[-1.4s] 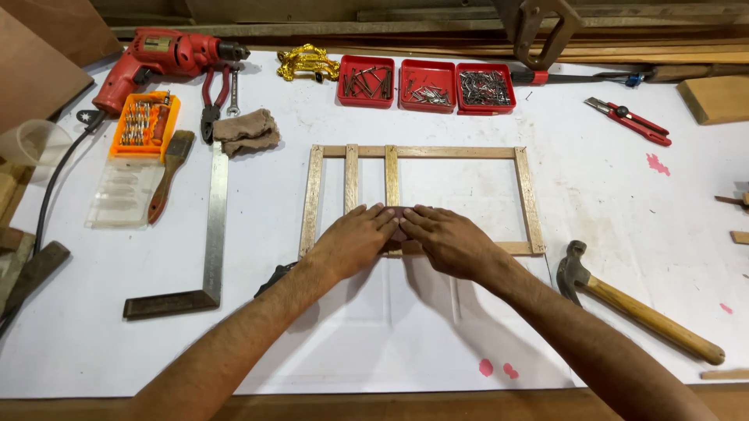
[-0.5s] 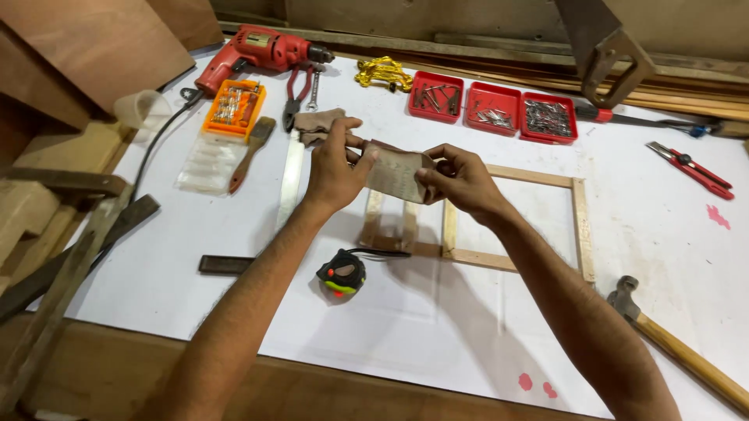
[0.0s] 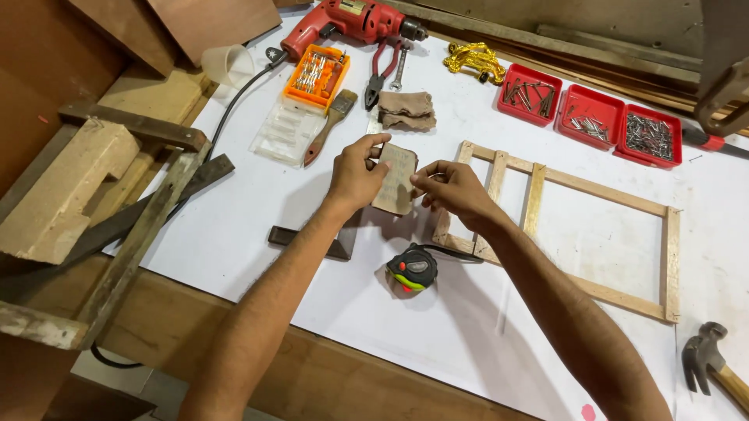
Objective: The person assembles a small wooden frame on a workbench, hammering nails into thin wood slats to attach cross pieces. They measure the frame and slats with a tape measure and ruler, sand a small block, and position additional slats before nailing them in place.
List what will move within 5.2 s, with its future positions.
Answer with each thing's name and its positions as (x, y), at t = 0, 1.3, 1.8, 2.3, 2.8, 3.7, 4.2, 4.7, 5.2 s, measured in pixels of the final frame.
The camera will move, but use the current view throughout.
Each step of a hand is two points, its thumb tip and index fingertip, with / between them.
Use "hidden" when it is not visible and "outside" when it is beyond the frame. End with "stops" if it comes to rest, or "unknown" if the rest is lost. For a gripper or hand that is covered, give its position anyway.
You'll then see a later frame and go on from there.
left hand: (389, 163)/(388, 137) (624, 203)/(632, 176) outside outside outside outside outside outside outside
right hand: (415, 176)/(416, 183) (678, 264)/(667, 256) outside outside outside outside outside outside outside

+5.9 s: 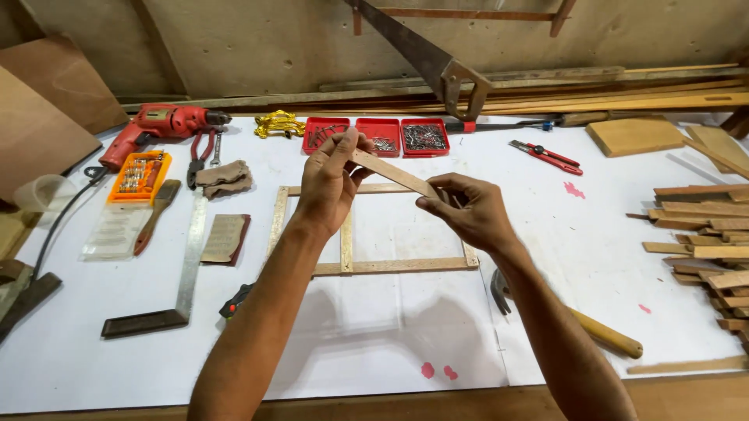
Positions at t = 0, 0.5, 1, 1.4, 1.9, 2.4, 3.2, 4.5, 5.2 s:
short thin wooden slat: (396, 174) (336, 179) (341, 192) (378, 198) (453, 211) (483, 203) (473, 202) stops
left hand: (352, 135)/(359, 141) (296, 129)/(319, 121) (311, 159)/(331, 144) (365, 164)/(375, 141) (452, 172)/(444, 164) (488, 185)/(477, 161) (434, 197)/(429, 178) (251, 240)/(246, 222) (379, 199)/(373, 190)
right hand: (420, 204)/(426, 190) (354, 225)/(345, 211) (356, 213)/(344, 214) (387, 219)/(368, 218) (463, 214)/(450, 217) (487, 198)/(482, 197) (464, 211)/(466, 199) (313, 240)/(322, 217) (406, 214)/(413, 198)

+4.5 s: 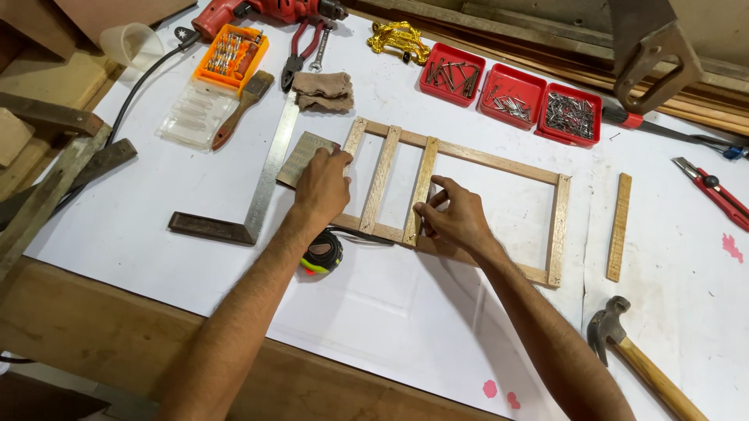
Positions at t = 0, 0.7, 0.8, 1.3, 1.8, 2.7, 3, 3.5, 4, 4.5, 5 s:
folded sandpaper: (304, 160) (304, 160) (304, 160) (304, 160) (304, 160) (304, 160) (304, 160) (304, 160) (304, 160) (301, 157) (377, 145)
short thin wooden slat: (619, 227) (619, 227) (619, 227) (619, 227) (615, 213) (612, 198) (604, 190) stops
left hand: (350, 182)/(349, 158) (540, 197)/(536, 181) (583, 211)/(580, 194) (610, 287)/(637, 214) (613, 276)/(620, 203) (623, 262)/(629, 185) (602, 229)/(617, 168) (426, 207)/(417, 151) (305, 171)/(290, 157) (303, 164)/(274, 143) (378, 133)/(362, 123)
right hand: (421, 207)/(435, 180) (564, 225)/(574, 203) (599, 235)/(608, 216) (619, 298)/(642, 235) (612, 265)/(626, 211) (621, 250)/(643, 193) (645, 239)/(686, 181) (488, 229)/(501, 161) (340, 173)/(348, 143) (325, 163)/(331, 140) (419, 130)/(420, 101)

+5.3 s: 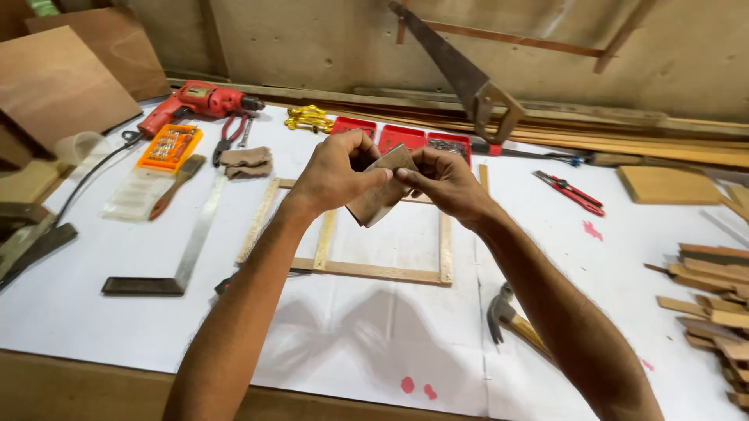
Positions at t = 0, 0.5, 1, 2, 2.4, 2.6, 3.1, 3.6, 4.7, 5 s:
folded sandpaper: (382, 187) (514, 198) (487, 239) (486, 201) (491, 226) (492, 233) (494, 209) (485, 194) (487, 206) (488, 190)
left hand: (386, 175)/(373, 164) (508, 204)/(507, 195) (459, 248)/(481, 226) (469, 214)/(479, 196) (472, 244)/(484, 223) (473, 254)/(487, 231) (482, 223)/(488, 206) (469, 208)/(476, 191) (472, 223)/(480, 207) (476, 204)/(480, 190)
right hand: (402, 173)/(395, 167) (534, 204)/(533, 198) (504, 251)/(493, 239) (495, 218)/(490, 207) (503, 243)/(497, 233) (504, 258)/(495, 234) (503, 226)/(498, 212) (490, 207)/(486, 196) (496, 224)/(490, 208) (500, 204)/(493, 188)

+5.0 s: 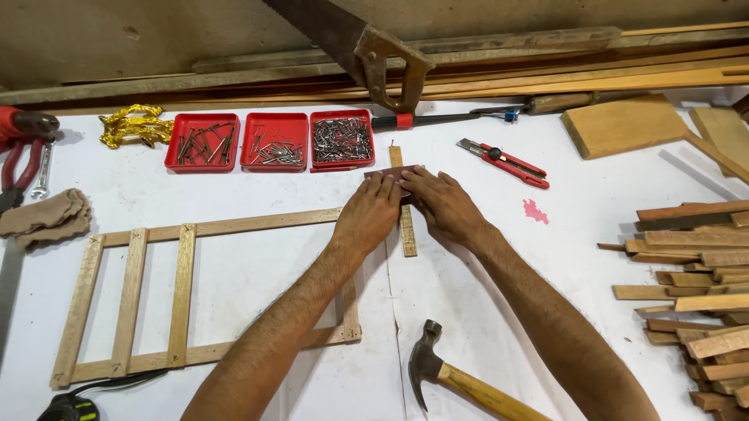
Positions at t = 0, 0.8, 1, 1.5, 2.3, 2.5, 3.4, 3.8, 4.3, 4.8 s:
folded sandpaper: (398, 185) (395, 197) (393, 181) (396, 250) (426, 198) (484, 220) (520, 294) stops
short thin wooden slat: (403, 202) (403, 202) (403, 202) (403, 202) (403, 202) (403, 202) (403, 202) (403, 202) (396, 217) (314, 263)
left hand: (388, 204)/(390, 184) (389, 225)/(392, 202) (386, 204)/(388, 182) (388, 279)/(399, 253) (408, 198)/(411, 179) (470, 204)/(453, 162) (464, 241)/(457, 216) (372, 231)/(367, 215) (364, 236)/(358, 223) (284, 249)/(315, 218)
right hand: (416, 201)/(404, 181) (410, 219)/(404, 199) (408, 201)/(401, 179) (431, 270)/(406, 250) (444, 199)/(426, 184) (503, 213)/(489, 203) (498, 251)/(515, 240) (397, 225)/(414, 219) (404, 235)/(409, 237) (355, 286)/(349, 287)

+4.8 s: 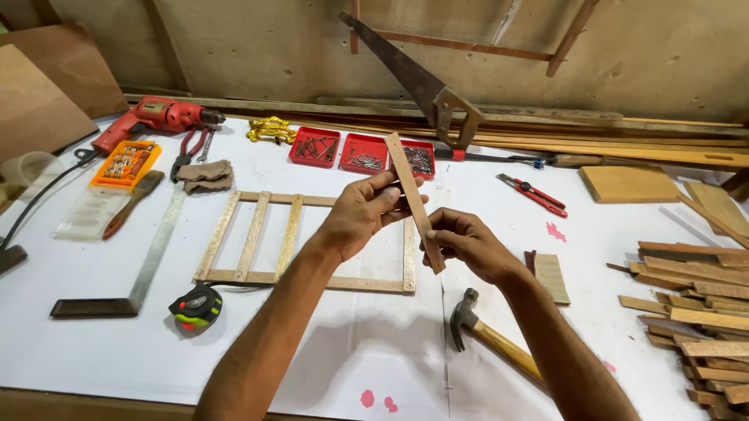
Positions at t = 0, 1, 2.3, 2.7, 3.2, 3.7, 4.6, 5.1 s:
short thin wooden slat: (414, 202) (396, 214) (480, 263) (474, 260) (492, 263) stops
black and green tape measure: (197, 308) (197, 308) (197, 308) (197, 308) (197, 308) (180, 325) (257, 264) (365, 263)
left hand: (399, 189)/(417, 179) (363, 188)/(346, 191) (453, 260)/(447, 253) (446, 254)/(442, 242) (333, 234)/(326, 217) (176, 313)/(161, 281) (257, 292)/(240, 233) (358, 294)/(344, 243)
right hand: (432, 230)/(426, 234) (445, 225)/(429, 230) (529, 266)/(528, 264) (524, 259)/(523, 252) (396, 234)/(399, 222) (210, 290)/(211, 274) (251, 274)/(261, 226) (342, 315)/(345, 236)

